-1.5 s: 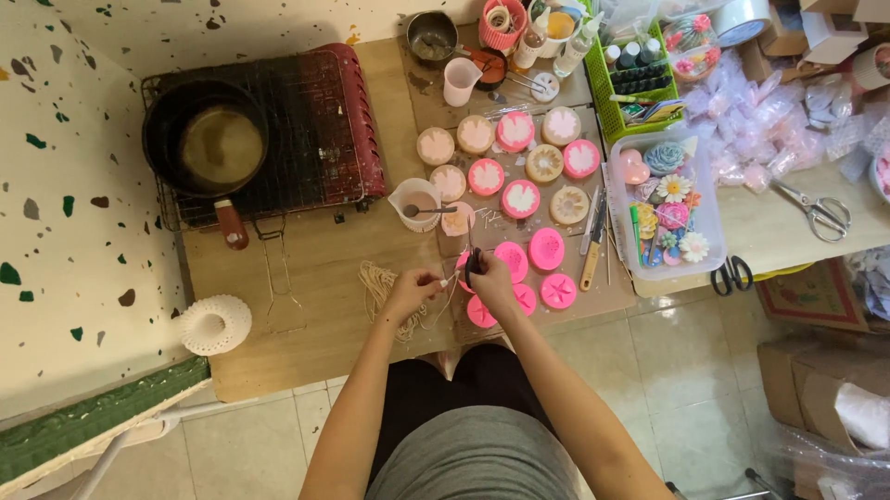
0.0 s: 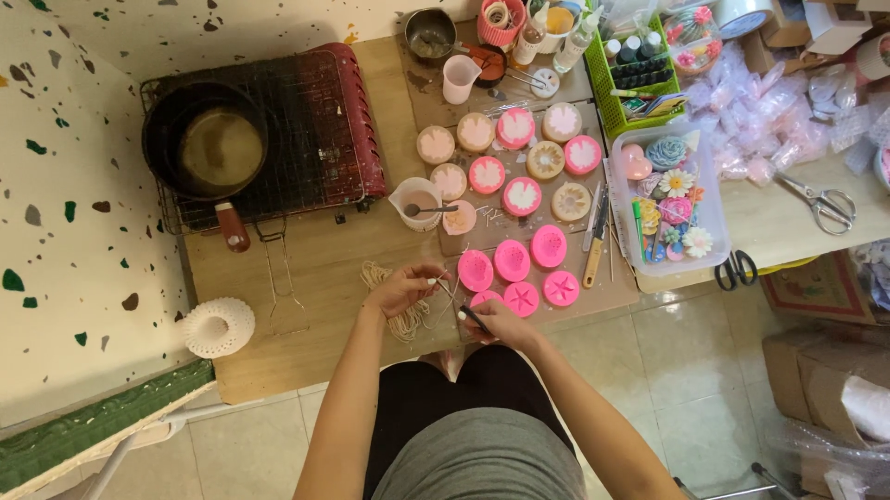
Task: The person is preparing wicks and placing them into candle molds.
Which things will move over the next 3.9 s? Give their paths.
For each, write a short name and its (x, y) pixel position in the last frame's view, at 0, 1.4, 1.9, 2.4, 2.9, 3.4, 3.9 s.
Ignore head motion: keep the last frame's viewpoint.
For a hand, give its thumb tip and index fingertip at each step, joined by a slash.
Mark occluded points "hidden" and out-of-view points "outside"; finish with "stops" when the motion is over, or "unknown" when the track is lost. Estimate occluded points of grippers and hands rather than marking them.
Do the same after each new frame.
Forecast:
black-handled scissors: (464, 311) (490, 262) (492, 251) (481, 261) (453, 272) (468, 265) (476, 264)
right hand: (462, 317)/(478, 331) (479, 264)/(480, 263) (486, 259)/(484, 258) (476, 267)/(478, 264) (449, 285)/(452, 277) (457, 277)/(471, 276) (461, 276)/(469, 275)

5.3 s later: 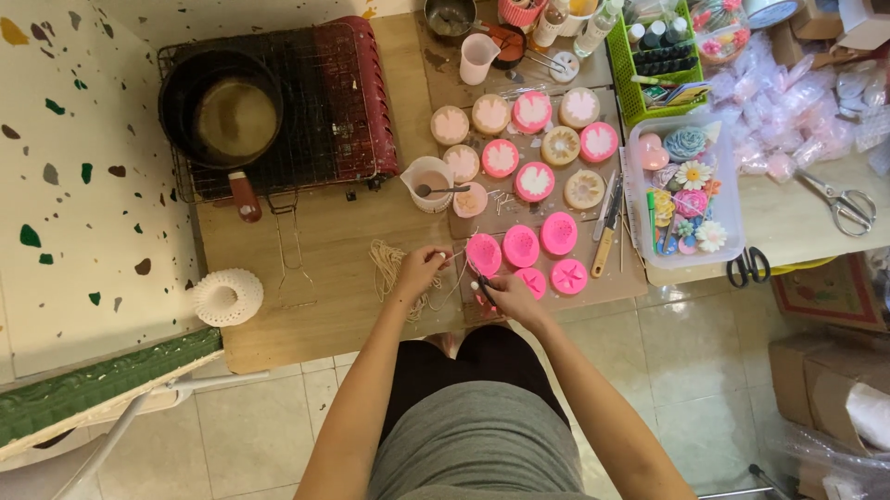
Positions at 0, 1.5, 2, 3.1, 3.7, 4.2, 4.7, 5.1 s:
black-handled scissors: (480, 281) (472, 293) (508, 309) (628, 337) (627, 208) (576, 273) (566, 290) (566, 296)
length of wick string: (453, 260) (448, 270) (444, 284) hidden hidden hidden hidden hidden
left hand: (442, 254)/(449, 253) (443, 265)/(438, 263) (414, 233)/(400, 220) (511, 7)/(509, 9) (604, 161)/(603, 156) (543, 227)/(546, 216) (541, 253)/(541, 239) (542, 258)/(543, 243)
right hand: (476, 285)/(482, 302) (463, 292)/(474, 311) (503, 323)/(506, 330) (607, 320)/(619, 310) (616, 238)/(634, 223) (557, 310)/(594, 307) (552, 326)/(588, 327) (543, 329)/(583, 332)

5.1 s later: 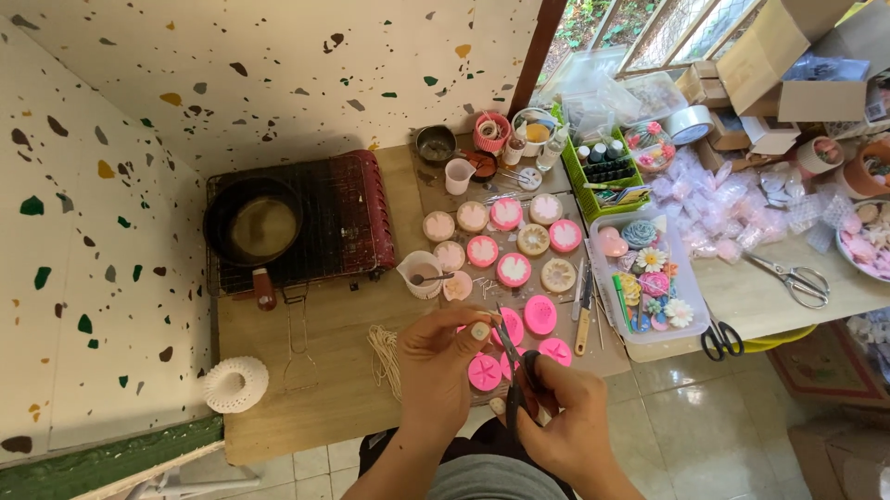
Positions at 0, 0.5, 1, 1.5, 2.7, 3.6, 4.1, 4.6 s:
black-handled scissors: (516, 367) (518, 364) (519, 357) (520, 340) (488, 372) (488, 369) (487, 370) (501, 329)
left hand: (483, 331)/(483, 317) (484, 331)/(484, 321) (461, 319)/(462, 319) (431, 318)/(432, 316) (462, 338)/(464, 338) (462, 345)/(471, 334) (458, 346)/(471, 332) (471, 356)/(485, 330)
right hand: (498, 399)/(535, 401) (522, 405)/(543, 403) (520, 392)/(538, 387) (512, 361)/(527, 349) (487, 373)/(489, 386) (492, 380)/(499, 396) (491, 384)/(497, 396) (483, 338)/(488, 338)

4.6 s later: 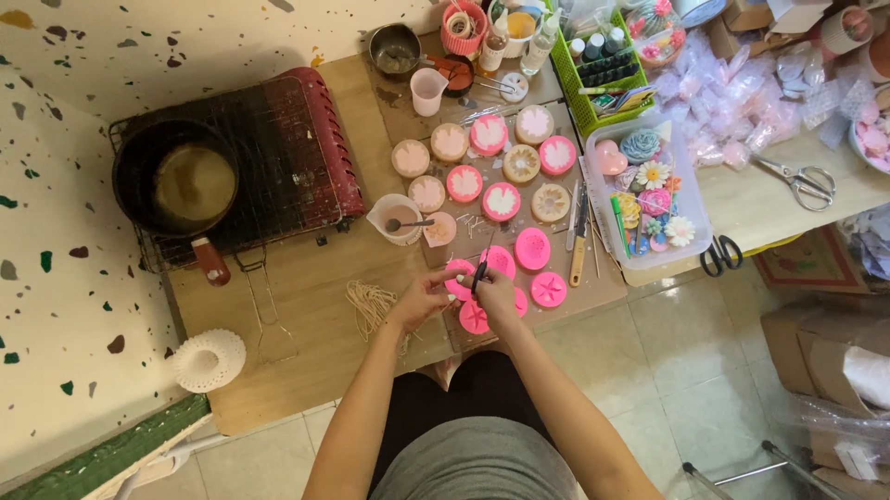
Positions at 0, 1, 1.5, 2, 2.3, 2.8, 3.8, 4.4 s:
black-handled scissors: (483, 268) (480, 270) (478, 266) (472, 263) (478, 271) (470, 304) (474, 303) (471, 313)
left hand: (452, 301)/(465, 272) (457, 286)/(452, 259) (440, 278)/(448, 273) (442, 281)/(447, 274) (447, 284)/(448, 280) (445, 279)/(446, 276) (444, 279)/(446, 274) (438, 293)/(450, 278)
right hand: (463, 279)/(469, 279) (464, 282)/(472, 277) (464, 281)/(471, 275) (458, 275)/(465, 271) (473, 274)/(482, 280) (471, 316)/(480, 319) (473, 314)/(482, 323) (478, 323)/(485, 334)

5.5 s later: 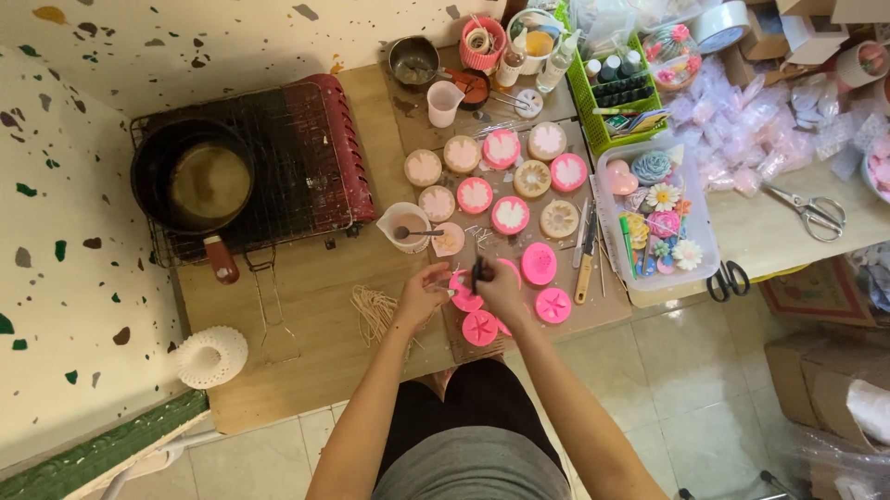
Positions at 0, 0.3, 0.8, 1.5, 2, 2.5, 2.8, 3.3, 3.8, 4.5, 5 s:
black-handled scissors: (477, 265) (466, 272) (480, 269) (465, 315) (468, 324) (478, 311) (475, 280) (500, 241) (471, 287) (480, 313) (462, 321)
length of wick string: (453, 292) (450, 292) (449, 292) (447, 288) (440, 301) (436, 303) (448, 308) (448, 300) (452, 300) (443, 287) (446, 291)
left hand: (448, 297)/(447, 265) (448, 296)/(447, 267) (446, 290)/(448, 290) (442, 287)/(446, 287) (436, 300)/(445, 288) (436, 304)/(450, 281) (448, 312)/(462, 283) (447, 302)/(445, 271) (452, 302)/(448, 271) (439, 291)/(444, 292) (440, 295)/(435, 281)
right hand: (476, 279)/(473, 267) (459, 287)/(462, 280) (465, 281)/(472, 277) (464, 324)/(476, 330) (467, 334)/(484, 345) (465, 321)/(475, 334) (459, 287)/(465, 288) (496, 251)/(497, 246) (459, 298)/(463, 289) (475, 314)/(481, 320) (458, 330)/(476, 338)

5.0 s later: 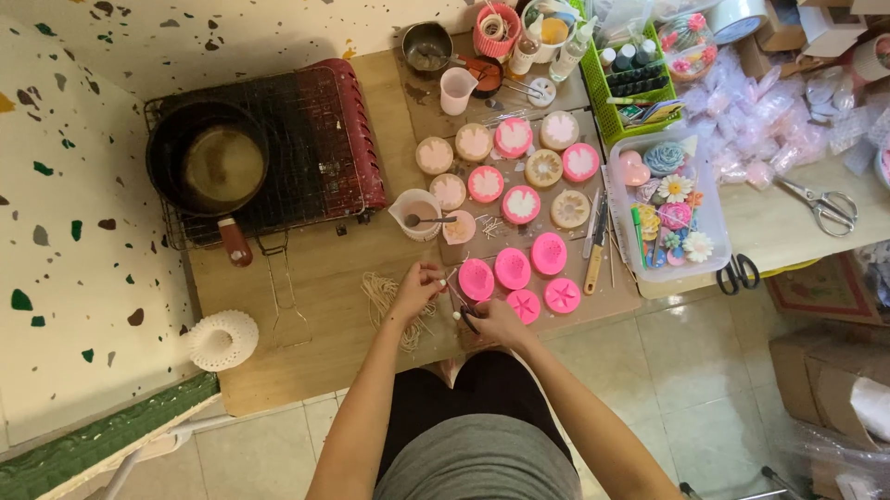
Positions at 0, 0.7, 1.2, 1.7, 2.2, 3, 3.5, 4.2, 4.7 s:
black-handled scissors: (463, 308) (466, 313) (478, 303) (476, 266) (509, 228) (476, 267) (473, 325) (457, 310) (460, 323)
length of wick string: (448, 278) (444, 286) (436, 292) (446, 296) (445, 286) (449, 283) (446, 277) (443, 280) (433, 298)
left hand: (441, 282)/(437, 269) (436, 287)/(444, 274) (432, 292)/(447, 273) (444, 301)/(460, 271) (441, 290)/(451, 257) (443, 287)/(446, 282) (437, 282)/(441, 281) (435, 283)/(439, 283) (426, 302)/(440, 290)
right hand: (459, 317)/(477, 325) (462, 320)/(478, 335) (464, 310)/(469, 317) (460, 278)/(464, 279) (496, 234)/(496, 236) (459, 276)/(466, 277) (471, 327)/(477, 337) (453, 318)/(469, 332) (456, 334)/(470, 344)

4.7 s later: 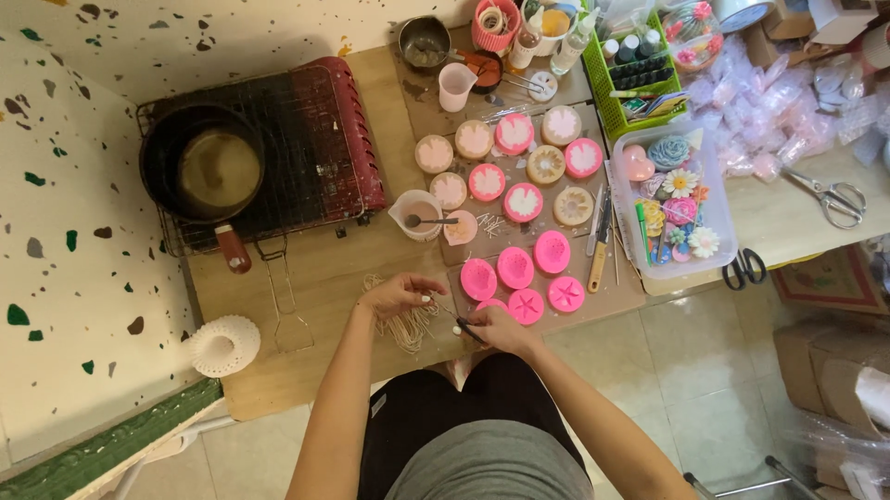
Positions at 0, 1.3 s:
black-handled scissors: (462, 322) (583, 328)
length of wick string: (434, 297) (491, 236)
left hand: (427, 301)/(441, 289) (497, 246)/(484, 236)
right hand: (458, 333)/(472, 343) (570, 328)/(568, 345)

